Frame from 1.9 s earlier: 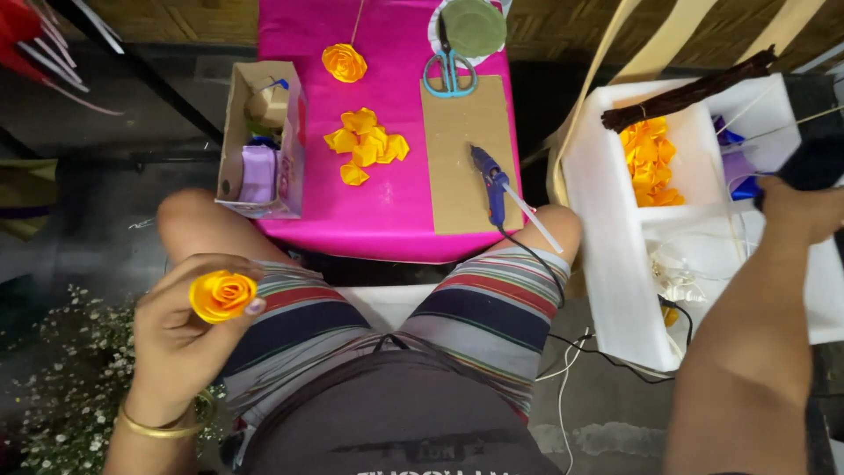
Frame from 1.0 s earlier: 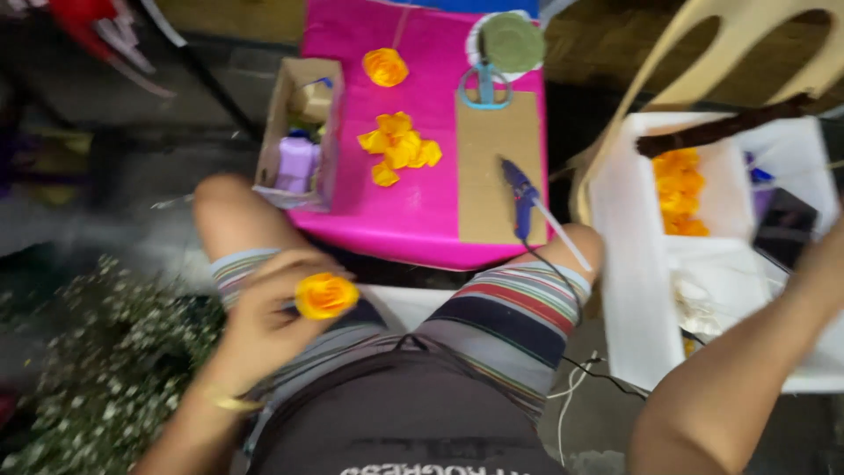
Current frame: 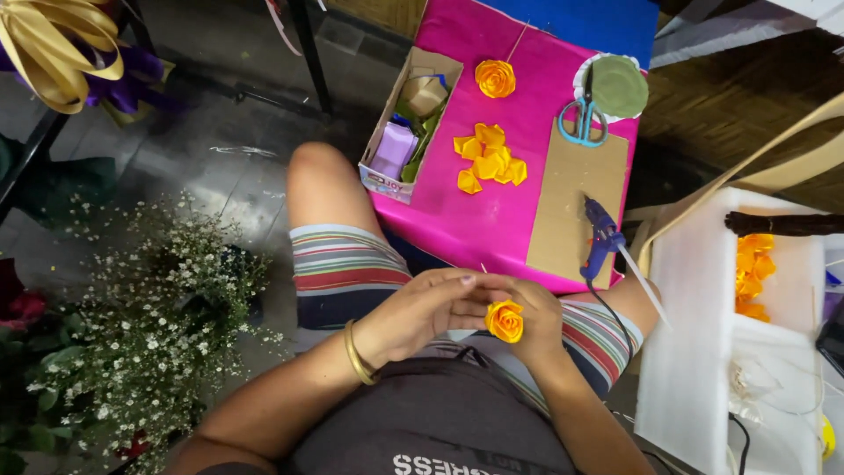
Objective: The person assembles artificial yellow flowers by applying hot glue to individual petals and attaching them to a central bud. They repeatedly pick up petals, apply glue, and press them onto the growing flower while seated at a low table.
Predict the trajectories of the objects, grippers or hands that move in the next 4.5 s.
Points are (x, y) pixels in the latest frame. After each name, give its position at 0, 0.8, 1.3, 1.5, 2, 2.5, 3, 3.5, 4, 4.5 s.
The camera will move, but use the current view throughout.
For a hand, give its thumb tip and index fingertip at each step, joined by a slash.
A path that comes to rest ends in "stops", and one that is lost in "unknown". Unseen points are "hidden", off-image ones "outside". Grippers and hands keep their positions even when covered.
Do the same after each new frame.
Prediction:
yellow ribbon rose on a stick: (505, 321) (452, 261) (465, 269) (468, 279) stops
blue hot glue gun: (603, 232) (603, 232) (603, 232) (603, 232) (603, 232) (574, 229) (505, 246) (505, 247) (513, 246) (524, 246)
yellow ribbon petal: (468, 181) (468, 183) (479, 221) (477, 234) stops
left hand: (472, 278)/(507, 280) (417, 217)/(454, 242) (441, 215)/(468, 240) (452, 220)/(470, 238) (453, 219)/(466, 235) stops
right hand: (481, 298)/(483, 274) (481, 210)/(475, 193) (491, 216)/(487, 207) (486, 230)/(483, 216) (556, 255)/(567, 260) (559, 237)/(569, 241) (496, 257)/(516, 267) (498, 262)/(517, 270) (508, 261)/(526, 264) (517, 260)/(534, 267)

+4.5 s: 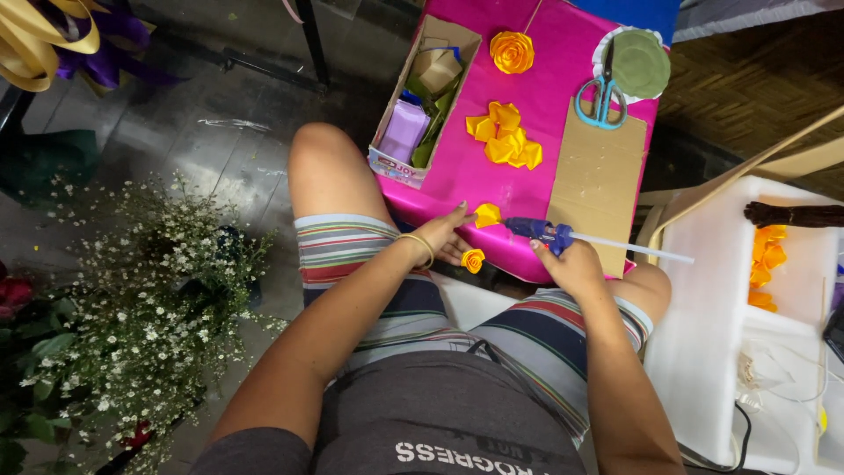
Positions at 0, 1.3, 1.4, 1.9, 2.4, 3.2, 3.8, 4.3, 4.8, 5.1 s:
yellow ribbon rose on a stick: (473, 261) (472, 259) (473, 260) (473, 259) (511, 287) (573, 352) (576, 360) (577, 362) (565, 340) (549, 307)
blue hot glue gun: (543, 234) (616, 206) stops
yellow ribbon petal: (487, 215) (487, 215) (487, 215) (484, 219) (582, 255) (637, 337) (611, 342) (612, 359) (611, 335) (597, 305)
left hand: (463, 202)/(475, 217) (463, 203)/(474, 218) (464, 204)/(475, 218) (469, 209)/(474, 220) (513, 292)/(519, 263) (558, 368)/(584, 332) (561, 375)/(594, 309) (573, 377)/(603, 323) (569, 347)/(585, 308) (555, 312)/(564, 295)
right hand: (534, 247)/(550, 254) (583, 242)/(600, 253) (558, 238)/(565, 235) (493, 215)/(494, 209) (583, 267)/(599, 271) (649, 350)/(672, 368) (626, 354)/(650, 372) (616, 367)/(644, 382) (622, 355)/(623, 322) (611, 314)/(595, 294)

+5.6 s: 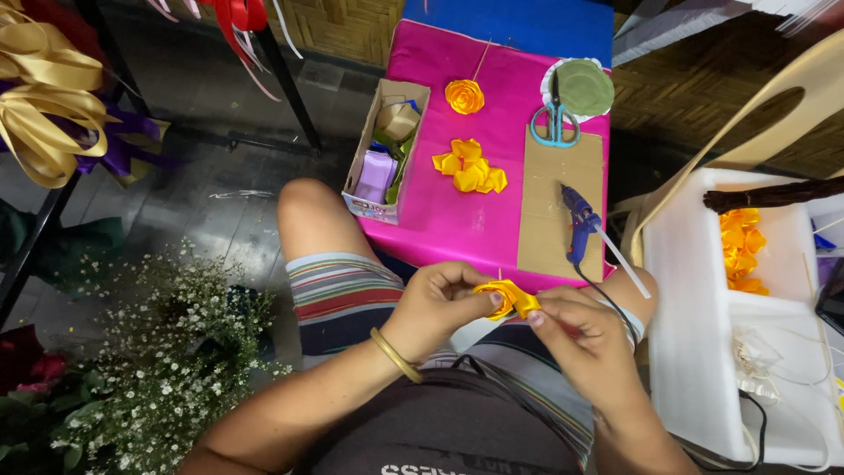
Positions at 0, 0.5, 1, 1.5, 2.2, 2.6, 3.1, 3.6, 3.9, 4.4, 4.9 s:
yellow ribbon rose on a stick: (497, 300) (503, 300) (512, 314) (523, 334) (526, 340) (514, 322) (536, 315) (518, 349) (515, 366) (504, 398) (537, 346)
left hand: (501, 302)/(497, 293) (508, 298)/(485, 302) (521, 312)/(490, 309) (528, 334)/(500, 291) (528, 342)/(503, 293) (517, 324)/(496, 283) (515, 347)/(515, 294) (515, 381)/(519, 348) (500, 410)/(531, 362) (493, 437)/(520, 412) (498, 429)/(536, 329)
right hand: (530, 314)/(519, 312) (521, 321)/(513, 312) (512, 326)/(520, 299) (508, 350)/(504, 322) (510, 349)/(507, 329) (512, 355)/(518, 288) (508, 333)/(509, 329) (496, 366)/(500, 350) (491, 384)/(488, 358) (495, 411)/(477, 352) (502, 367)/(502, 345)

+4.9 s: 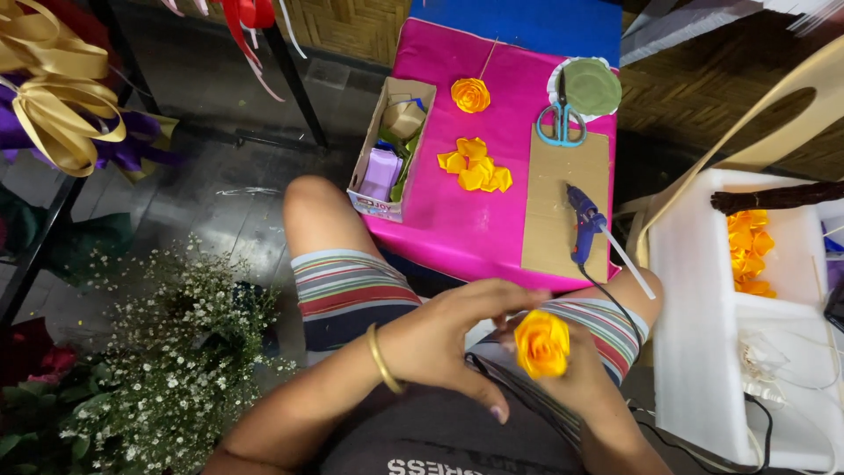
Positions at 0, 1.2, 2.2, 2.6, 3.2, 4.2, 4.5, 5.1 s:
yellow ribbon rose on a stick: (542, 343) (465, 318) (449, 284) (469, 285) stops
blue hot glue gun: (587, 218) (587, 218) (587, 218) (587, 218) (587, 218) (509, 254) (506, 254) (518, 252)
yellow ribbon petal: hidden hidden (471, 182) (475, 238) stops
left hand: (502, 423)/(542, 324) (431, 264)/(472, 283) (408, 235)/(450, 260) (448, 232)/(468, 248) stops
right hand: (507, 363)/(507, 341) (485, 294)/(484, 289) (480, 184)/(476, 177) (489, 240)/(492, 234) (556, 250)/(575, 260) (504, 269)/(524, 277) (503, 269)/(523, 277) (513, 266)/(532, 274)

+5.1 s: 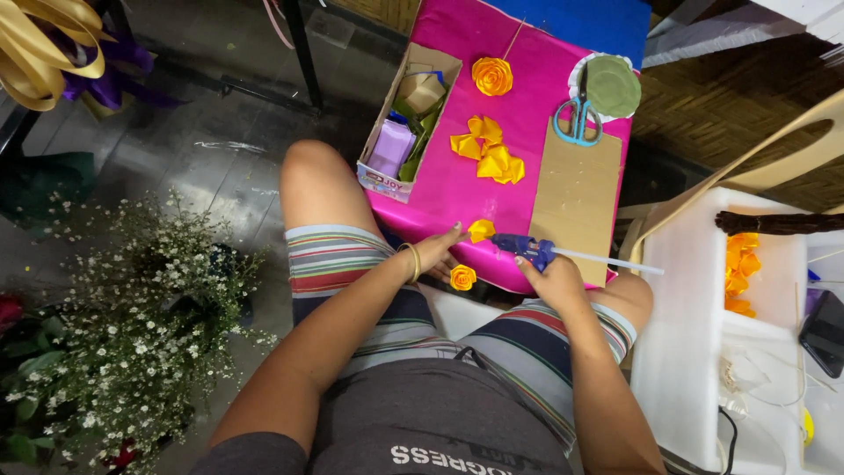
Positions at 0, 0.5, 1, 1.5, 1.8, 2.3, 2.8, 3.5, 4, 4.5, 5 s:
yellow ribbon rose on a stick: (463, 277) (462, 278) (462, 278) (460, 278) (461, 277) (469, 277) (525, 309) (548, 340) (554, 345) (524, 296) (526, 290)
blue hot glue gun: (526, 248) (535, 245) (578, 231) (590, 220) (597, 223) stops
yellow ribbon petal: (481, 231) (481, 231) (481, 231) (481, 231) (481, 231) (487, 232) (594, 296) (581, 336) (583, 346) (565, 288) (562, 289)
left hand: (458, 221)/(468, 234) (458, 222)/(467, 235) (458, 221)/(467, 234) (457, 222)/(465, 235) (460, 223)/(467, 235) (469, 237)/(474, 246) (528, 322)/(535, 279) (532, 356)/(564, 286) (551, 362)/(571, 305) (532, 307)/(539, 286) (533, 297)/(532, 279)
right hand: (519, 262)/(535, 271) (526, 259)/(541, 262) (565, 242)/(570, 247) (573, 230)/(597, 244) (531, 249)/(531, 235) (496, 234)/(498, 227) (599, 308)/(617, 313) (583, 348)/(598, 358) (584, 353)/(602, 364) (597, 311)/(589, 275) (570, 303)/(563, 298)

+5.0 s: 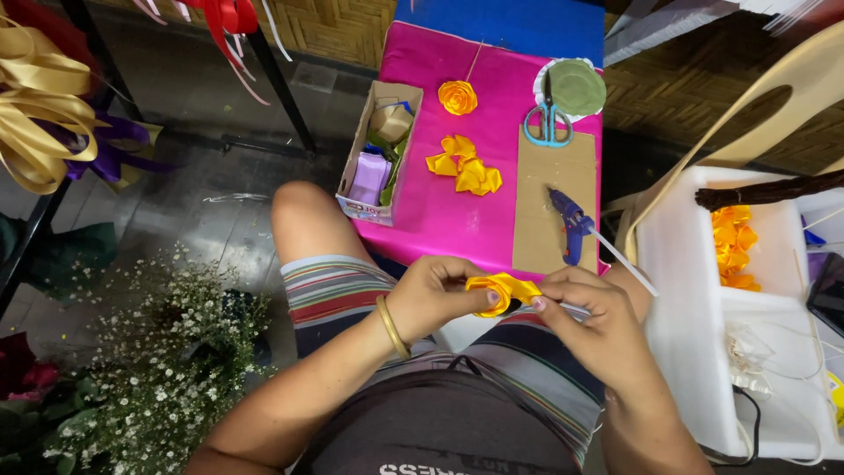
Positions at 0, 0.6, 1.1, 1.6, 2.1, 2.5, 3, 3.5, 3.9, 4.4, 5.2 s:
yellow ribbon rose on a stick: (491, 294) (496, 286) (496, 285) (506, 304) (540, 325) (539, 337) stops
left hand: (498, 300)/(498, 283) (495, 283)/(486, 277) (493, 282)/(480, 282) (506, 303)/(492, 289) (515, 349)/(514, 276) (520, 352)/(517, 300) (518, 356)/(519, 308) stops
right hand: (532, 301)/(525, 297) (516, 300)/(511, 303) (508, 305)/(507, 300) (501, 316)/(510, 298) (529, 350)/(522, 321) (530, 357)/(519, 330) stops

